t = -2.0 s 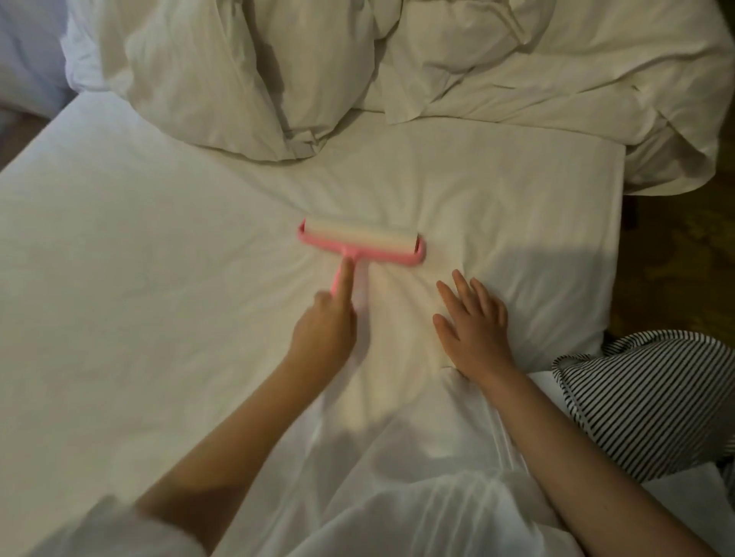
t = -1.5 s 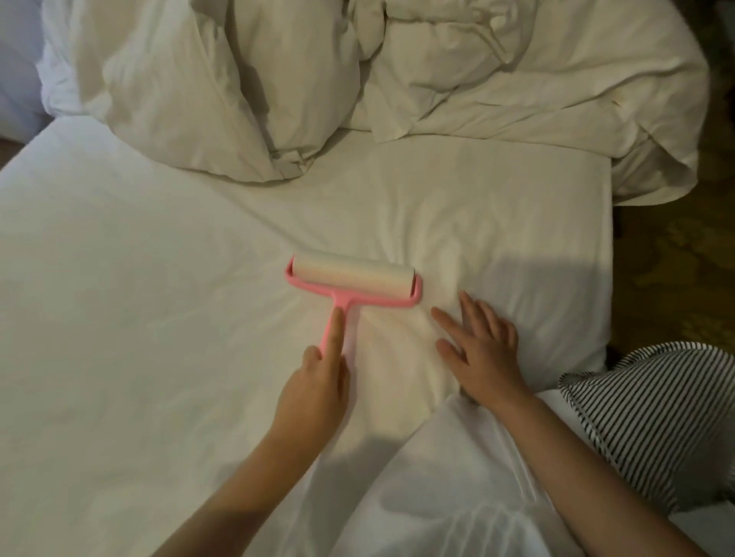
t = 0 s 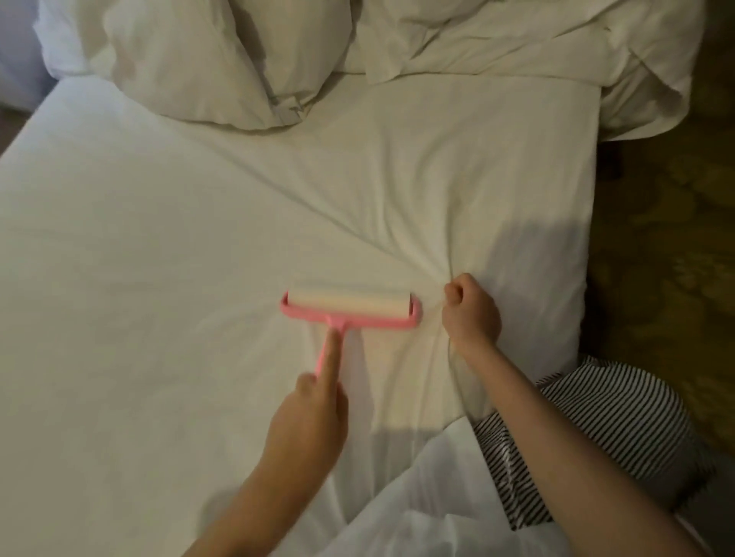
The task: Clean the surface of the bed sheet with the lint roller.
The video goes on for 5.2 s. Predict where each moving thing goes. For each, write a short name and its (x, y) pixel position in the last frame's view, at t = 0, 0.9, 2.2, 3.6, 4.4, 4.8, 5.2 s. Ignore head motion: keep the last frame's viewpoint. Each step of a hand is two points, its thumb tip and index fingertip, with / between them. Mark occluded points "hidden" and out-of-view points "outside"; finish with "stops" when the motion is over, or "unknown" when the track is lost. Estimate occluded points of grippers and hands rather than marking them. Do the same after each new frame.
pink lint roller: (347, 314) (339, 360) (353, 316) (217, 367) (232, 349) (222, 293) (219, 271)
left hand: (335, 381)/(316, 318) (332, 429)/(298, 383) (340, 378)/(334, 316) (234, 435)/(217, 369) (254, 415)/(224, 360) (233, 337)/(210, 288) (235, 323)/(208, 270)
right hand: (454, 286)/(450, 295) (450, 330)/(450, 345) (446, 340)/(448, 314) (363, 346)/(369, 312) (355, 352)/(357, 321) stops

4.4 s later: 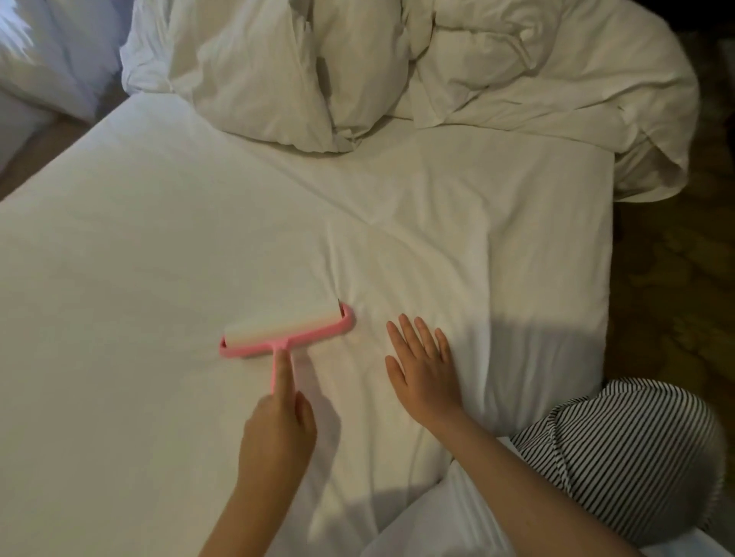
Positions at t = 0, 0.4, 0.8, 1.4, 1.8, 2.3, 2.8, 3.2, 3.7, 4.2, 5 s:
pink lint roller: (285, 333) (281, 281) (280, 261) (283, 283) (290, 352) (285, 356) (314, 280) (425, 249) (511, 287) (515, 302) (548, 252)
left hand: (297, 400)/(277, 341) (285, 323)/(270, 275) (286, 311)/(270, 259) (283, 339)/(274, 280) (279, 403)/(281, 336) (269, 415)/(275, 342) (311, 335)/(307, 275) (408, 301)/(417, 243) (483, 334)/(506, 275) (485, 345)/(513, 286) (513, 286)/(547, 240)
right hand: (392, 355)/(394, 328) (391, 355)/(393, 328) (391, 355)/(394, 328) (391, 355)/(393, 328) (393, 356)/(394, 328) (398, 364)/(400, 335) (434, 367)/(440, 337) (517, 342)/(545, 322) (585, 329)/(593, 338) (607, 336)/(601, 342) (592, 328)/(590, 329)

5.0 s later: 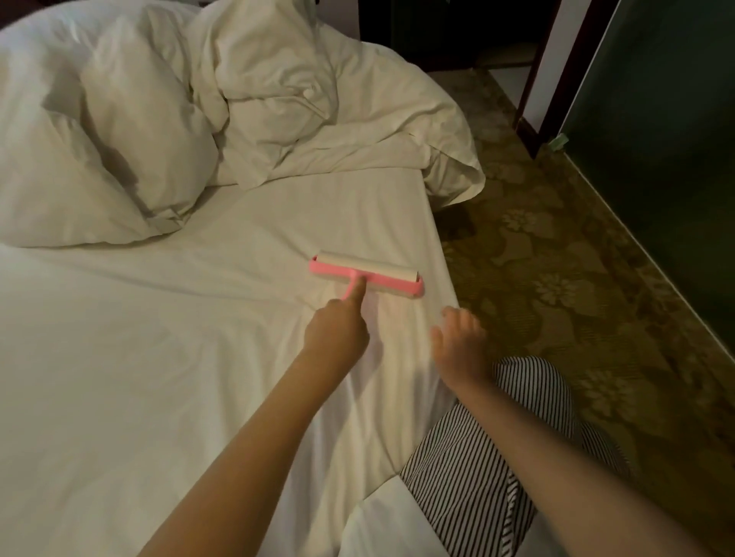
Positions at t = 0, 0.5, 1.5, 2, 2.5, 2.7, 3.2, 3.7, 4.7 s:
pink lint roller: (365, 273) (358, 269) (252, 305) (249, 342) (259, 329) (272, 259) (289, 202) (302, 175) (73, 489)
left hand: (347, 315)/(362, 263) (343, 310)/(350, 262) (245, 356)/(242, 302) (243, 399)/(230, 337) (252, 382)/(255, 318) (265, 303)/(264, 255) (284, 237)/(283, 198) (298, 209)/(297, 171) (138, 494)/(67, 512)
right hand: (439, 325)/(442, 325) (394, 350)/(414, 306) (334, 402)/(359, 323) (336, 397)/(358, 326) (346, 341)/(354, 303) (346, 325)/(353, 291) (350, 266)/(353, 243) (354, 255)/(350, 233) (249, 369)/(209, 359)

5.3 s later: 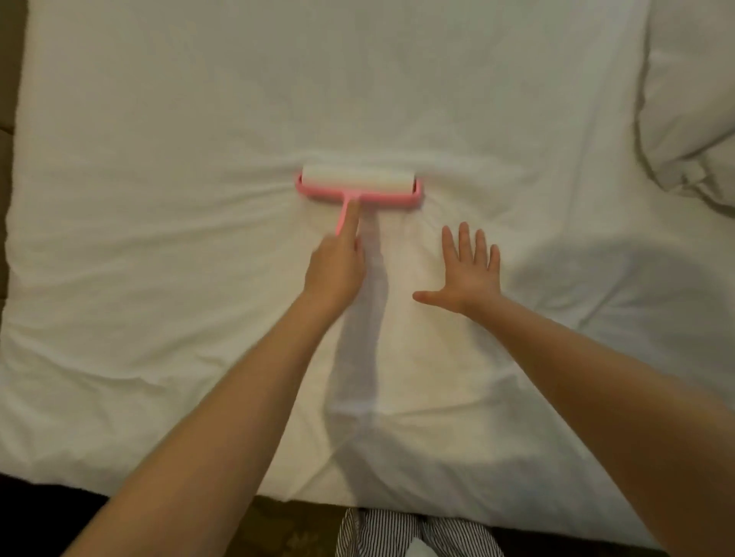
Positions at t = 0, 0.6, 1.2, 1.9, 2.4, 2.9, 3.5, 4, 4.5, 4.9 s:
pink lint roller: (357, 189) (352, 326) (350, 455) (342, 484) (347, 502) (346, 494) (202, 439) (107, 471) (60, 471) (23, 454)
left hand: (355, 236)/(349, 190) (353, 384)/(340, 336) (352, 521)/(340, 469) (340, 536)/(335, 483) outside/(342, 506) (331, 556)/(340, 498) (209, 489)/(196, 440) (102, 516)/(94, 470) (58, 549)/(44, 498) (34, 507)/(7, 470)
right hand: (415, 291)/(449, 224) (415, 355)/(433, 303) (403, 444)/(421, 392) (412, 488)/(409, 488) (418, 532)/(412, 527) (408, 478)/(434, 425) (316, 488)/(338, 444) (189, 470)/(213, 401) (137, 475)/(206, 479) (140, 464)/(159, 459)

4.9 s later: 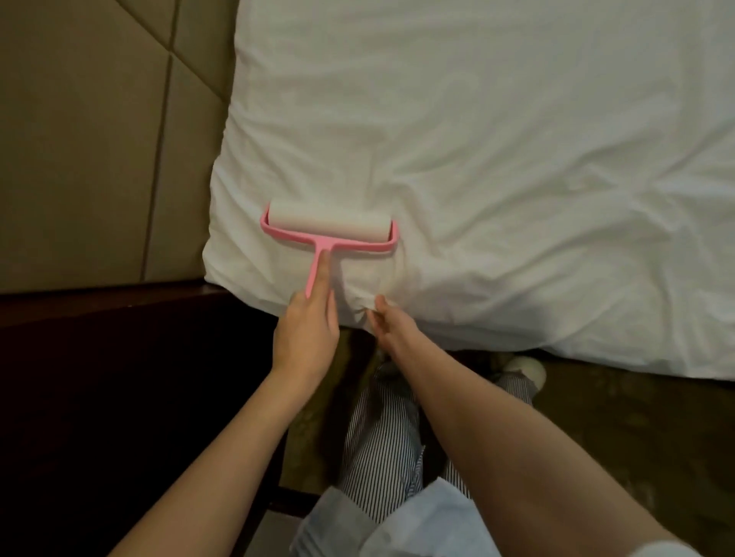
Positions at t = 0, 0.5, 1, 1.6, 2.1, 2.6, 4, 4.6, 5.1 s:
pink lint roller: (328, 232) (319, 242) (324, 234) (352, 109) outside outside outside outside (519, 183)
left hand: (331, 294)/(316, 245) (315, 297)/(306, 244) (321, 291)/(321, 236) (353, 155)/(345, 106) (368, 41)/outside (389, 51)/outside outside (551, 61)/outside (500, 247)/(515, 187)
right hand: (369, 296)/(371, 301) (359, 309)/(351, 329) (389, 249)/(436, 201) (431, 187)/(484, 125) (430, 63)/outside (432, 71)/(459, 28) (561, 115)/(633, 56) (540, 210)/(602, 154) (536, 285)/(584, 225)

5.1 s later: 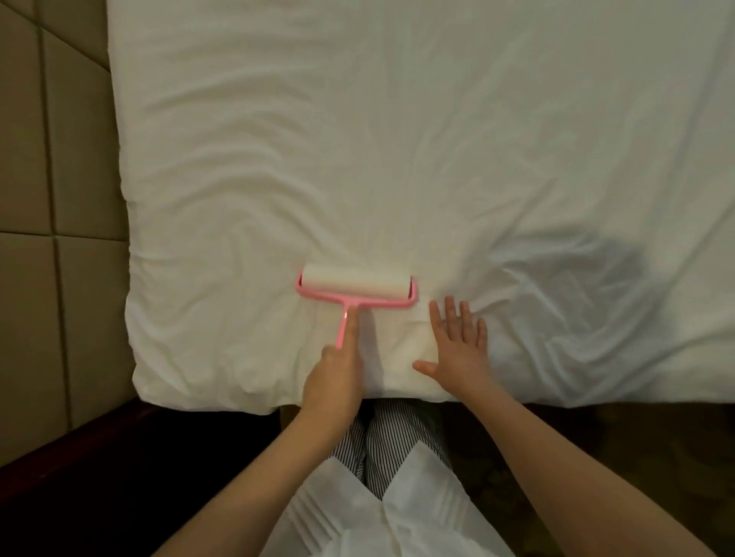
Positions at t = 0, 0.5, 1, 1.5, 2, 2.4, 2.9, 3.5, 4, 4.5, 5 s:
pink lint roller: (356, 291) (344, 360) (455, 203) (422, 287) (604, 119) hidden hidden hidden hidden hidden hidden
left hand: (352, 349)/(350, 297) (333, 417)/(332, 366) (431, 245)/(448, 198) (400, 341)/(408, 288) (564, 196)/(554, 138) unknown
right hand: (412, 357)/(439, 299) (402, 394)/(432, 336) (486, 324)/(547, 282) (475, 336)/(514, 283) (585, 253)/(548, 263) unknown

